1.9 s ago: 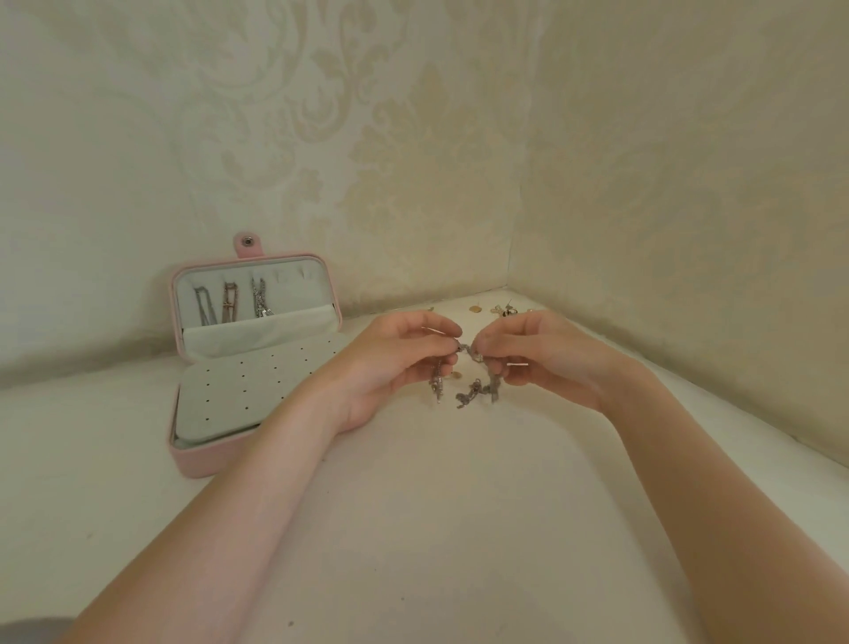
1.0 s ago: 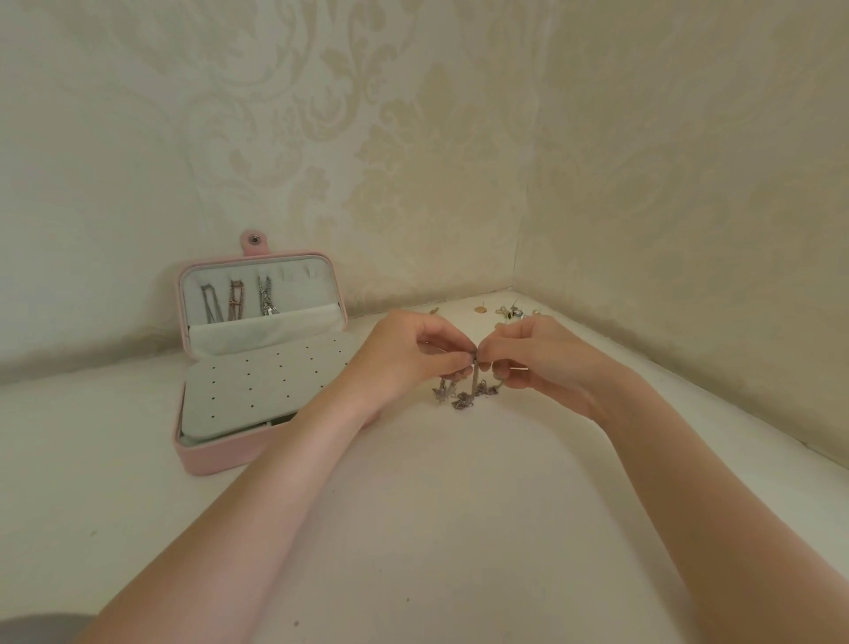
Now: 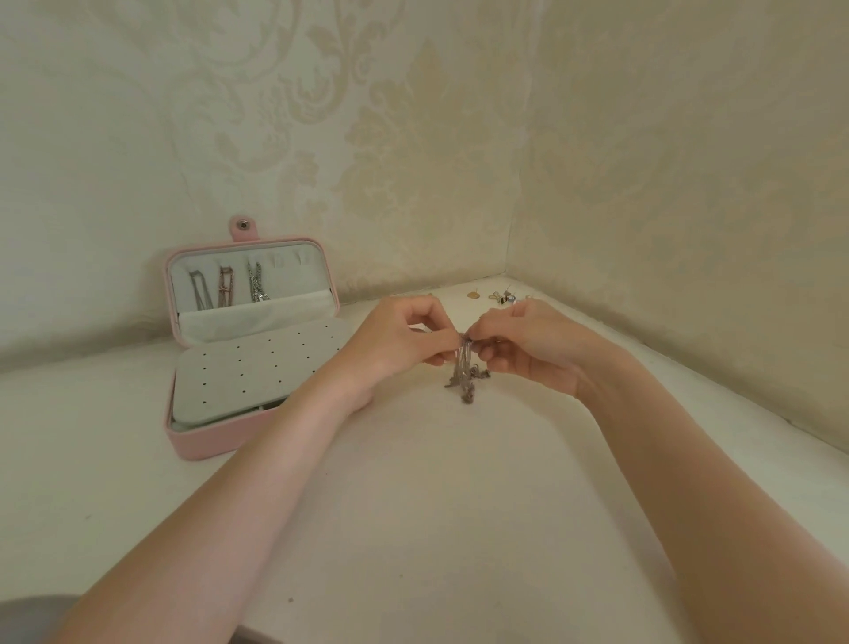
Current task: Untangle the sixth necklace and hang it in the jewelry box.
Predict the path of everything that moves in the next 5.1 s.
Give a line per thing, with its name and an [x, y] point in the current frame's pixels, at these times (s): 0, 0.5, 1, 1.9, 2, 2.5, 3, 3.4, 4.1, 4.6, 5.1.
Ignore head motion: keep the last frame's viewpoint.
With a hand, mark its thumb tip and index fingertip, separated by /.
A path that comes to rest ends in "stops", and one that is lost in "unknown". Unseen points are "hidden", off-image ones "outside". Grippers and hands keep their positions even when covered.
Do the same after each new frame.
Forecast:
silver multi-strand necklace with charms: [466, 360] [457, 359] [462, 338] [450, 331] [445, 333] [441, 365] [489, 378] [496, 380] [445, 367] [457, 381] [467, 374]
left hand: [458, 342]/[453, 345] [472, 339]/[451, 341] [448, 309]/[444, 309] [407, 253]/[436, 250] [404, 259]/[436, 251] [440, 259]/[474, 257] [439, 308]/[454, 300] [450, 299]/[454, 296] [450, 314]/[450, 317] [458, 334]/[461, 338] [462, 329]/[461, 328]
right hand: [462, 342]/[470, 347] [457, 337]/[463, 347] [466, 336]/[474, 341] [460, 329]/[454, 322] [459, 347]/[453, 343] [448, 327]/[428, 318] [462, 310]/[452, 320] [461, 311]/[455, 317] [460, 314]/[457, 323] [460, 335]/[462, 346] [458, 322]/[465, 336]

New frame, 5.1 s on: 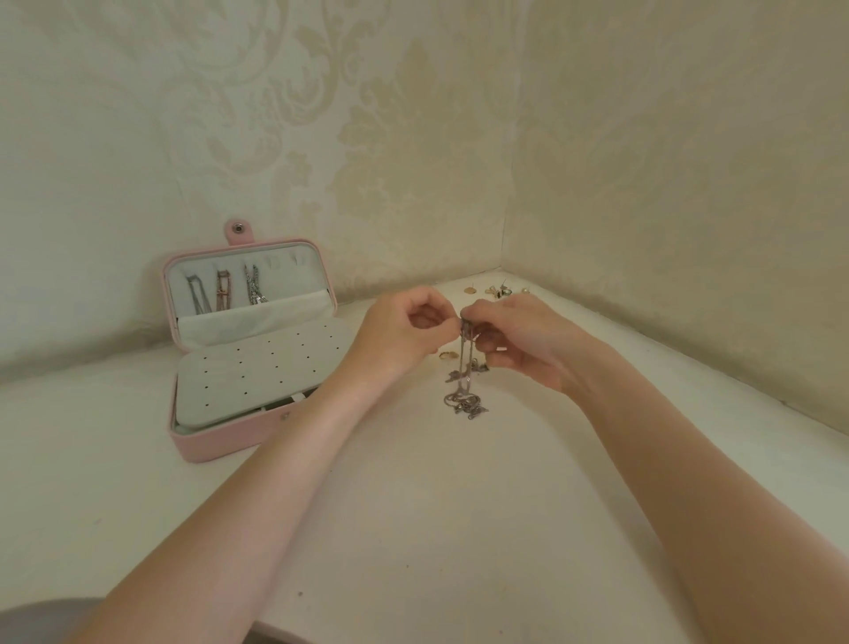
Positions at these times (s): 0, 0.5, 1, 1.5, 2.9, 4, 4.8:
silver multi-strand necklace with charms: [466, 368] [458, 362] [459, 381] [459, 393] [441, 369] [451, 347] [471, 310]
left hand: [460, 324]/[458, 322] [456, 312]/[431, 290] [460, 353]/[439, 333] [458, 347]/[448, 325] [438, 301]/[422, 287] [437, 297]/[437, 297] [450, 319]/[467, 309]
right hand: [456, 317]/[463, 331] [455, 308]/[454, 316] [458, 354]/[465, 365] [451, 338]/[468, 347] [435, 314]/[438, 319] [459, 295]/[456, 318] [545, 278]/[545, 291]

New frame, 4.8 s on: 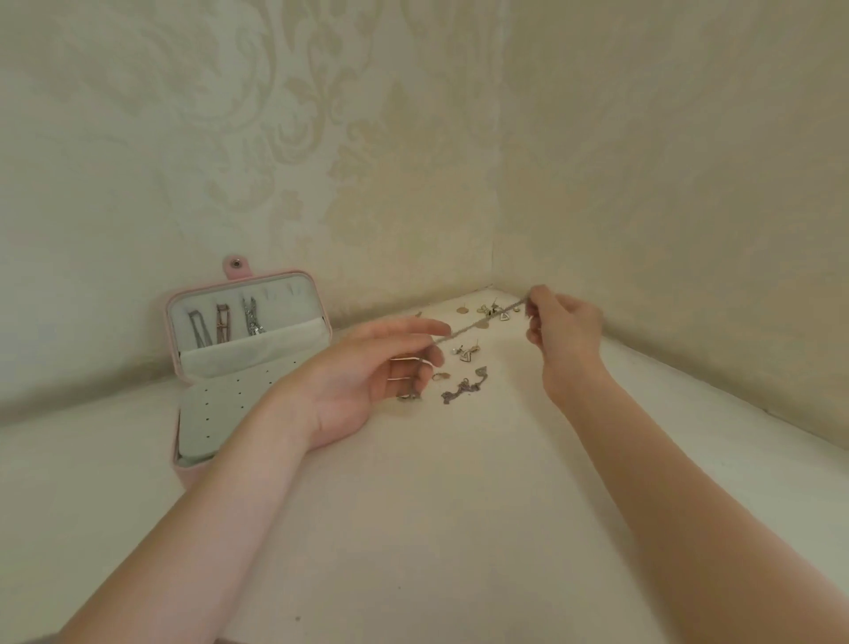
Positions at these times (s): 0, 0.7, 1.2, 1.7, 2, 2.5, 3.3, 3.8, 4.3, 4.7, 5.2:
silver multi-strand necklace with charms: [458, 333] [376, 356] [389, 329] [445, 368] [419, 326] [385, 394] [399, 395] [405, 386] [415, 369] [403, 341] [255, 246]
left hand: [436, 344]/[452, 334] [373, 340]/[400, 337] [323, 345]/[344, 338] [397, 371]/[415, 359] [373, 340]/[391, 334] [391, 356]/[387, 350] [392, 351]/[392, 353] [397, 325]/[402, 324] [400, 290]/[407, 286] [354, 231]/[364, 235] [147, 168]/[152, 168]
right hand: [528, 299]/[528, 312] [372, 339]/[353, 353] [398, 319]/[385, 337] [397, 322]/[388, 340] [423, 318]/[424, 337] [389, 338]/[378, 353] [394, 352]/[400, 361] [406, 324]/[413, 335] [395, 347]/[383, 346] [368, 275]/[343, 291] [311, 283]/[298, 297]

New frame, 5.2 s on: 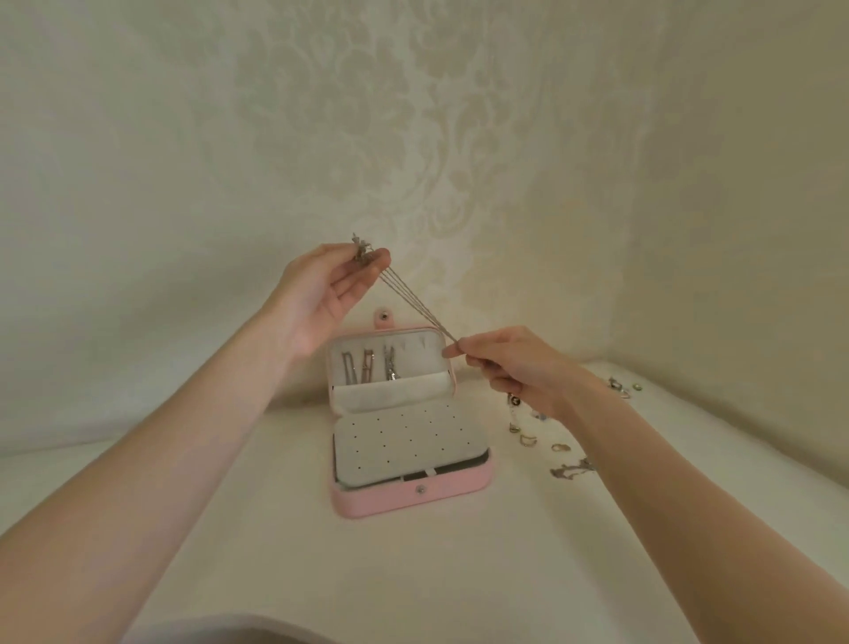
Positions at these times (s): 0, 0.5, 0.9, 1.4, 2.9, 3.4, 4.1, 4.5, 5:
silver multi-strand necklace with charms: [422, 309] [408, 359] [422, 331] [415, 347] [402, 354] [405, 359] [408, 344] [408, 357] [409, 363]
left hand: [359, 246]/[364, 247] [393, 327]/[409, 324] [401, 350]/[411, 340] [415, 355]/[413, 357] [396, 334]/[400, 337] [399, 326]/[396, 330] [422, 372]/[416, 387] [397, 339]/[405, 330] [416, 367]/[419, 355]
right hand: [459, 344]/[446, 354] [390, 306]/[368, 334] [418, 327]/[420, 339] [412, 329]/[417, 325] [412, 329]/[406, 330] [412, 332]/[425, 330] [415, 339]/[431, 334] [412, 356]/[428, 349] [414, 361]/[415, 359]

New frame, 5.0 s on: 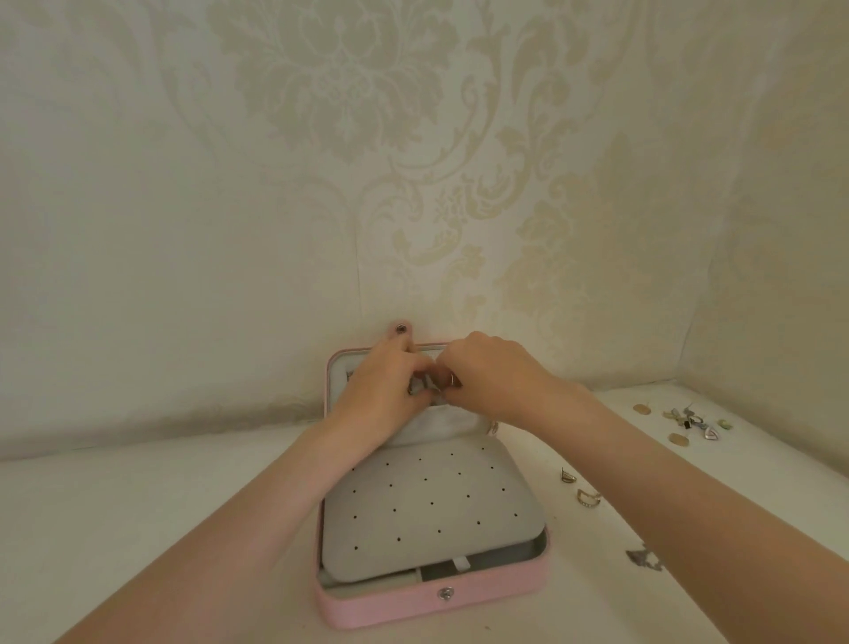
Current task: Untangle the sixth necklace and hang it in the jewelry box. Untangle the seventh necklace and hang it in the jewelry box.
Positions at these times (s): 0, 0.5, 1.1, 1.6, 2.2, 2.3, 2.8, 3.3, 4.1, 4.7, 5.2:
silver multi-strand necklace with charms: [431, 382] [426, 375] [429, 384] [437, 372] [435, 362] [435, 364] [420, 347] stops
silver necklace with fan pendant: [645, 559] [645, 559] [645, 559] [645, 559] [645, 559] [645, 559] [645, 559] [645, 559] [645, 559] [645, 559] [767, 604]
pink jewelry box: [423, 465] [423, 465] [423, 467] [423, 456] [415, 436] [414, 437] [406, 422] [398, 418] stops
left hand: [439, 386]/[443, 370] [412, 346]/[412, 347] [348, 341]/[342, 333] [328, 363]/[326, 386] [327, 337]/[331, 356] [327, 338]/[330, 357] [315, 333]/[315, 344] [320, 352]/[328, 334] [364, 392]/[372, 369] [473, 409]/[488, 392] [669, 531]/[663, 527]
right hand: [437, 380]/[438, 376] [426, 340]/[441, 353] [450, 380]/[458, 376] [473, 338]/[460, 336] [450, 342]/[440, 340] [449, 353]/[437, 345] [443, 376]/[422, 374] [441, 386]/[408, 361] [424, 399]/[395, 364] [560, 416]/[532, 433] [683, 536]/[674, 539]

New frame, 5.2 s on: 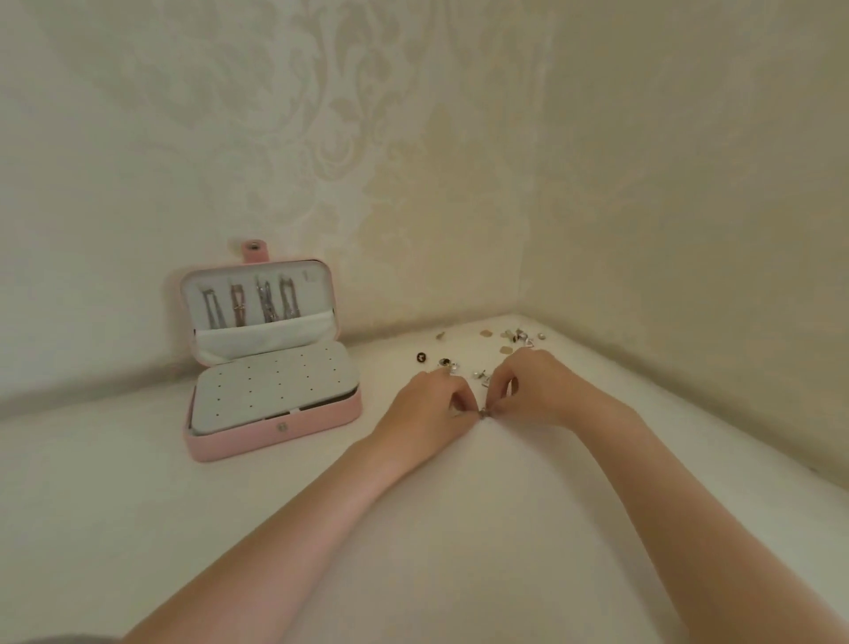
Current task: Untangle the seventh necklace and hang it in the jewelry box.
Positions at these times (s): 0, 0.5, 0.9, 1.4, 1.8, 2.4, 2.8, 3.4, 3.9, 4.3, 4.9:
silver necklace with fan pendant: [484, 414] [470, 403] [458, 410] [457, 411] [456, 412] [462, 409] [461, 406] [452, 404] [435, 410] [441, 412] [445, 404]
left hand: [478, 407]/[477, 407] [457, 369]/[462, 377] [459, 375]/[455, 371] [458, 371]/[456, 363] [459, 374]/[457, 369] [462, 373]/[460, 362] [458, 370]/[466, 366] [460, 353]/[466, 363] [449, 351]/[452, 360] [462, 357]/[464, 368] [444, 348]/[444, 357]
right hand: [488, 409]/[483, 413] [471, 384]/[469, 382] [465, 396]/[464, 402] [469, 388]/[469, 385] [462, 383]/[461, 388] [473, 379]/[479, 389] [481, 366]/[481, 377] [476, 368]/[479, 369] [452, 384]/[461, 381] [455, 385]/[450, 386] [460, 389]/[450, 381]

